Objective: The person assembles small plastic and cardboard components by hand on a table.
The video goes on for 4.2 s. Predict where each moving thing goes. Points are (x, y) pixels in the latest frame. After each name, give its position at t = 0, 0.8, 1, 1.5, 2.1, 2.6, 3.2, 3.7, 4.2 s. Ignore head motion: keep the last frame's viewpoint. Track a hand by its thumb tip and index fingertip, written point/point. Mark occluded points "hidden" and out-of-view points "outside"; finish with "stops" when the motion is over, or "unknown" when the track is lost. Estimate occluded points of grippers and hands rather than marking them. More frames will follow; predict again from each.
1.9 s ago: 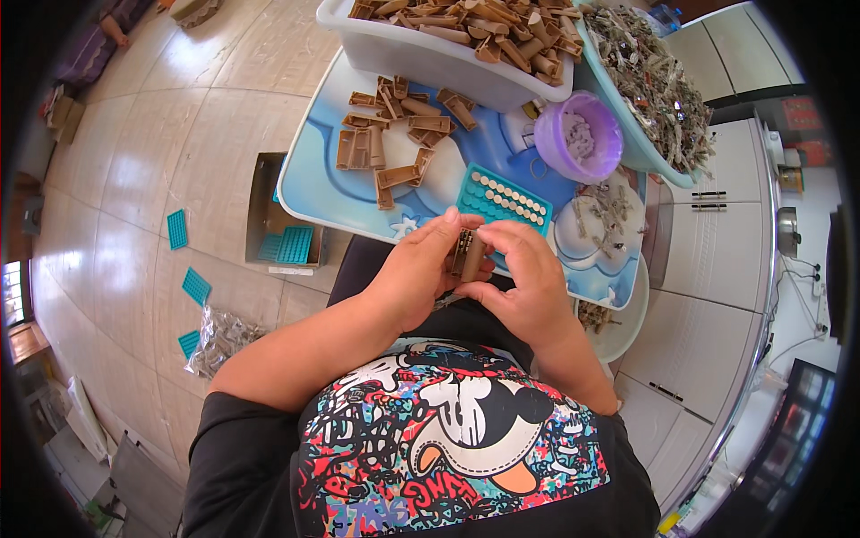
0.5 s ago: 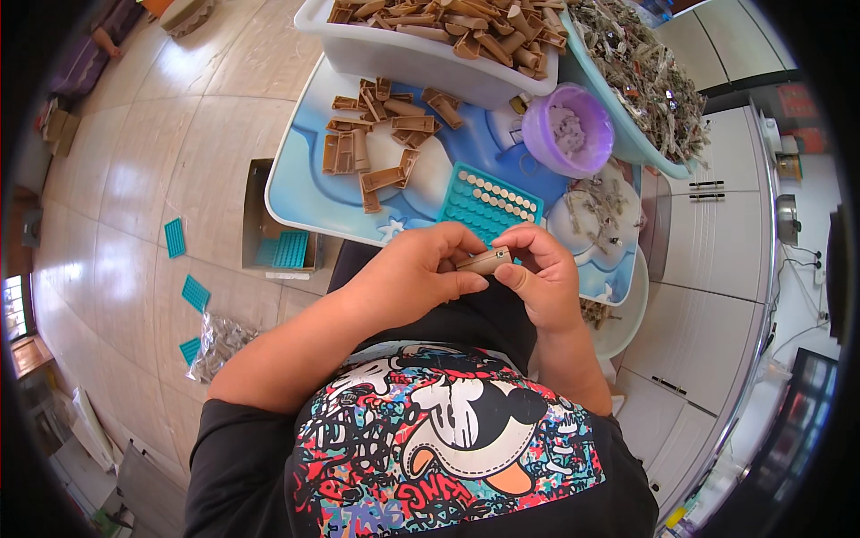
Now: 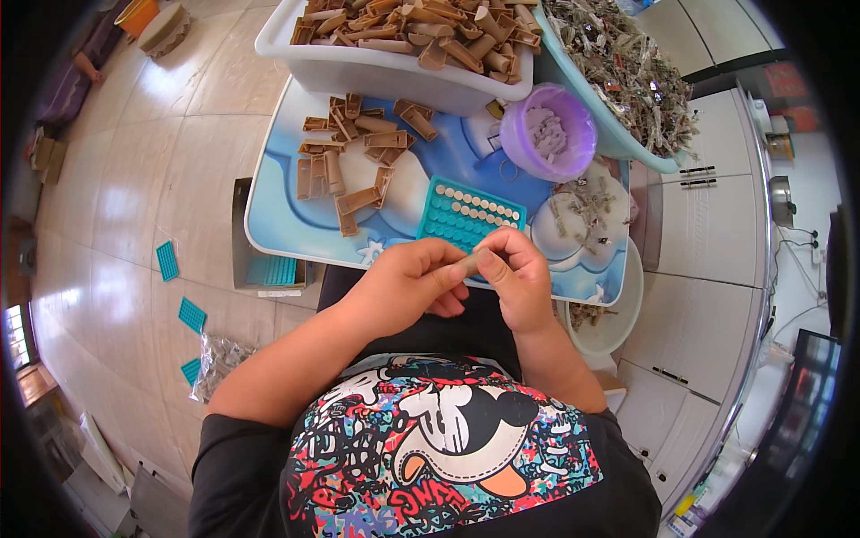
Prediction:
brown plastic casing half with LED: (465, 268) (450, 251) (438, 254) (443, 253) (448, 250) (447, 251) (448, 263) (447, 266) (457, 269)
brown plastic casing cover: (466, 265) (453, 250) (441, 254) (446, 253) (451, 250) (450, 251) (451, 264) (449, 266) (460, 269)
small white plastic tab: hidden hidden hidden (558, 128) (564, 123) (473, 239) (476, 252) (469, 256) (476, 254)
left hand: (462, 267)/(467, 264) (453, 247)/(467, 225) (440, 235)/(457, 223) (438, 232)/(458, 228) (445, 228)/(463, 227) (441, 227)/(461, 224) (442, 240)/(464, 240) (439, 242)/(467, 242) (452, 244)/(479, 246)
right hand: (481, 256)/(478, 252) (534, 130)/(526, 120) (534, 133)/(524, 123) (561, 129)/(565, 125) (575, 124)/(570, 117) (488, 240)/(490, 236) (491, 258)/(494, 249) (481, 261)/(484, 255) (484, 256)/(493, 252)

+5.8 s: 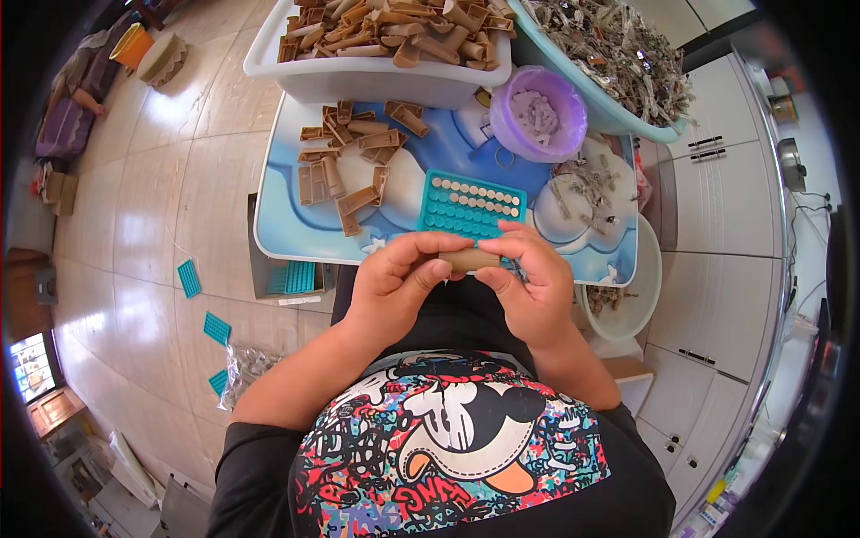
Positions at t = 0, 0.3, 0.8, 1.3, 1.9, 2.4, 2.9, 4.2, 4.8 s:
second brown plastic casing half: hidden hidden hidden hidden (299, 164) (440, 349) hidden hidden hidden
tangled bunch of wired LEDs: (587, 186) (587, 186) (587, 186) (587, 186) (587, 186) (587, 186) (587, 186) (607, 166) (601, 179)
left hand: (445, 264)/(458, 240) (433, 227)/(456, 242) (455, 253)/(457, 238) (303, 178)/(298, 169) (301, 161)/(294, 145) (443, 342)/(442, 336) (431, 362)/(439, 350) (614, 169)/(613, 169) (611, 166)/(614, 169)
right hand: (474, 271)/(488, 244) (480, 262)/(482, 243) (486, 261)/(491, 243) (657, 279)/(662, 276) (607, 225)/(613, 219) (637, 201)/(646, 197) (676, 191)/(682, 186) (640, 178)/(646, 161) (636, 179)/(636, 177)

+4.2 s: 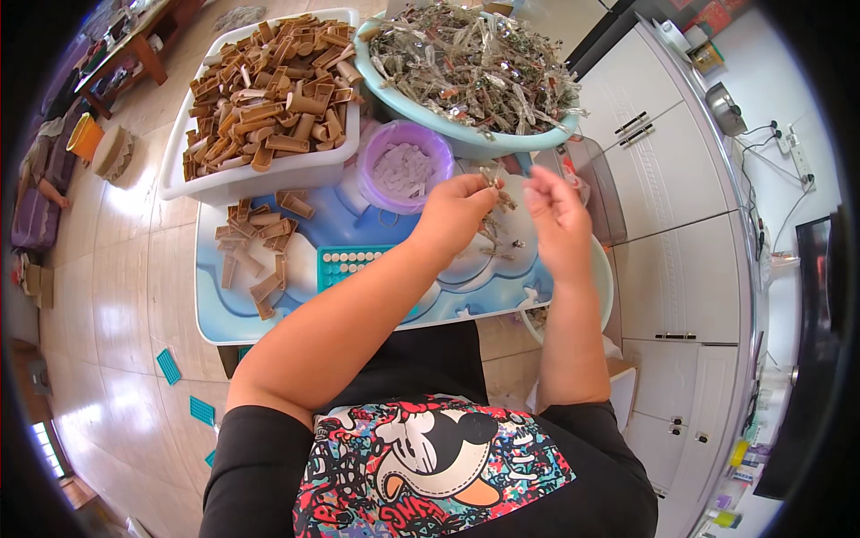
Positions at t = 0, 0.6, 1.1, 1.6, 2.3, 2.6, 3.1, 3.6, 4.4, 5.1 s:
LED bulb with wire leads: hidden (537, 169) (540, 173) (543, 175) hidden hidden hidden (502, 217) (456, 274) (400, 340)
tangled bunch of wired LEDs: (494, 191) (490, 206) (492, 206) (497, 210) (492, 213) (497, 212) (494, 213) (488, 238) (486, 230) (470, 228)
left hand: (499, 193)/(501, 192) (492, 191)/(501, 192) (491, 192)/(499, 194) (498, 198)/(503, 204) (496, 195)/(498, 206) (489, 194)/(495, 204) (494, 191)/(497, 197) (494, 209)/(503, 219) (497, 258)/(498, 249) (401, 260)/(418, 267)
right hand: (527, 193)/(532, 173) (530, 193)/(531, 191) (547, 197)/(550, 168) (545, 201)/(537, 181) (507, 216)/(510, 208) (508, 223)/(530, 196) (504, 230)/(537, 195) (507, 223)/(500, 206) (528, 192)/(531, 185) (401, 327)/(406, 303)

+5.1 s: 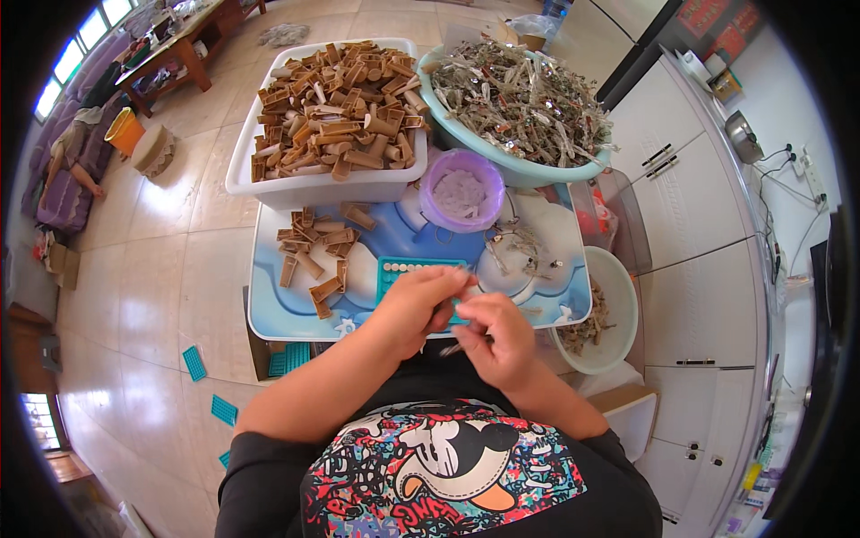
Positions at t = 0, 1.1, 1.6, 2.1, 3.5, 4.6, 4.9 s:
second brown plastic casing half: hidden (393, 347) (381, 303) (398, 321) (378, 307) stops
LED bulb with wire leads: (454, 342) (407, 343) (402, 373) (396, 369) hidden (398, 354) (386, 357)
left hand: (458, 272)/(470, 280) (412, 350)/(410, 350) (365, 300)/(385, 284) (385, 304)/(410, 289) (370, 303)/(369, 284) (357, 292)/(366, 279) (360, 294)/(369, 284)
right hand: (455, 330)/(462, 308) (414, 346)/(417, 336) (428, 316)/(434, 310) (409, 311)/(413, 305) (383, 341)/(399, 288) (395, 331)/(396, 313) (388, 337)/(383, 327)

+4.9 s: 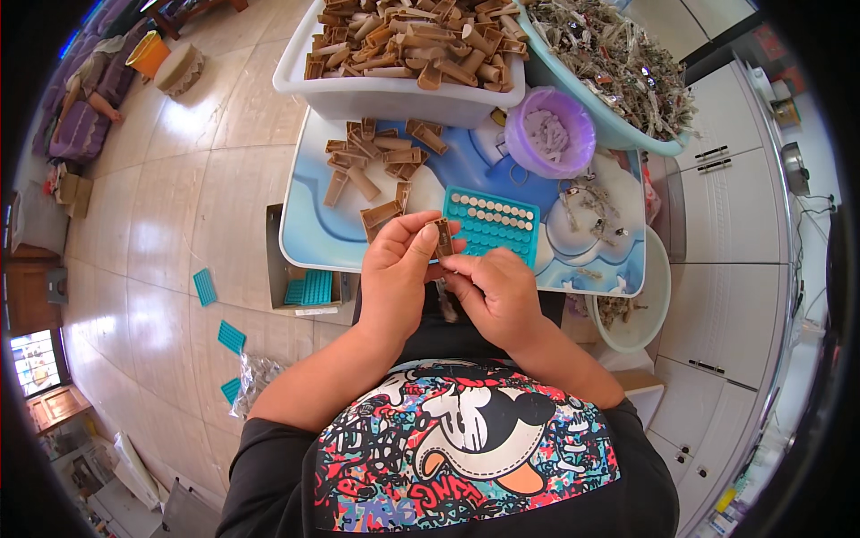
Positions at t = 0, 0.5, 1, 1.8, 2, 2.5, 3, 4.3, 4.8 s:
second brown plastic casing half: (442, 239) (426, 265) (433, 248) (435, 251) (436, 251) (436, 251) (435, 249) (398, 275) (410, 272)
second brown plastic casing cover: (380, 213) (380, 213) (380, 213) (380, 213) (380, 213) (380, 213) (380, 213) (380, 213) (418, 234)
LED bulb with wire leads: (446, 301) (417, 310) (427, 297) (431, 300) (432, 299) (432, 299) (431, 299) hidden hidden
silver button cell batteries: (473, 211) (473, 211) (471, 212) (478, 213) (481, 211) (434, 234) (435, 238) hidden hidden
left hand: (428, 224)/(437, 214) (416, 253)/(424, 240) (422, 236)/(431, 225) (428, 239)/(437, 228) (428, 237)/(436, 227) (428, 238)/(436, 228) (426, 235)/(434, 227) (392, 258)/(401, 252) (403, 237)/(415, 236)
right hand: (451, 279)/(450, 266) (472, 237)/(472, 225) (478, 219)/(481, 211) (483, 222)/(487, 211) (490, 219)/(495, 210) (447, 245)/(453, 236) (499, 220)/(500, 208) (402, 216)/(399, 201) (439, 255)/(437, 238)

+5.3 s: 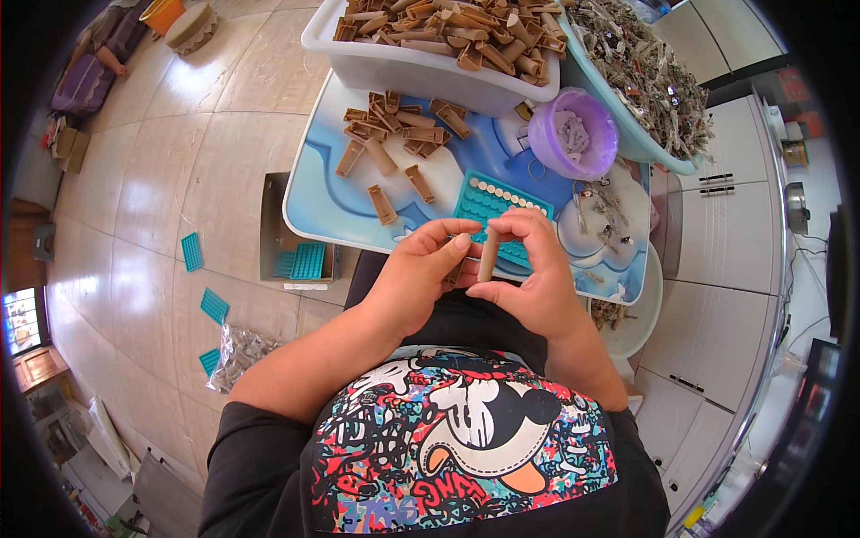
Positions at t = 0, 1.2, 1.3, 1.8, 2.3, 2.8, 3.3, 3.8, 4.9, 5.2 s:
second brown plastic casing half: (453, 269) (483, 265) (484, 263) (487, 273) (477, 242) (477, 259) stops
second brown plastic casing cover: (489, 254) (485, 261) (486, 261) (488, 271) (478, 242) (478, 259) stops
second small white plastic tab: hidden hidden hidden hidden hidden (565, 129) (583, 147) (500, 253) hidden hidden
left hand: (462, 234)/(475, 231) (483, 274)/(482, 229) (482, 275)/(483, 234) (486, 282)/(488, 261) (468, 225)/(492, 220) (472, 232)/(492, 233) (478, 237)/(494, 232) stops
right hand: (478, 288)/(494, 226) (493, 271)/(493, 238) (497, 269)/(496, 240) (505, 273)/(503, 254) (569, 132)/(566, 123) (575, 126)/(578, 122) (587, 152)/(583, 139) (508, 258)/(518, 252) (504, 259)/(509, 250) (502, 257)/(509, 250)

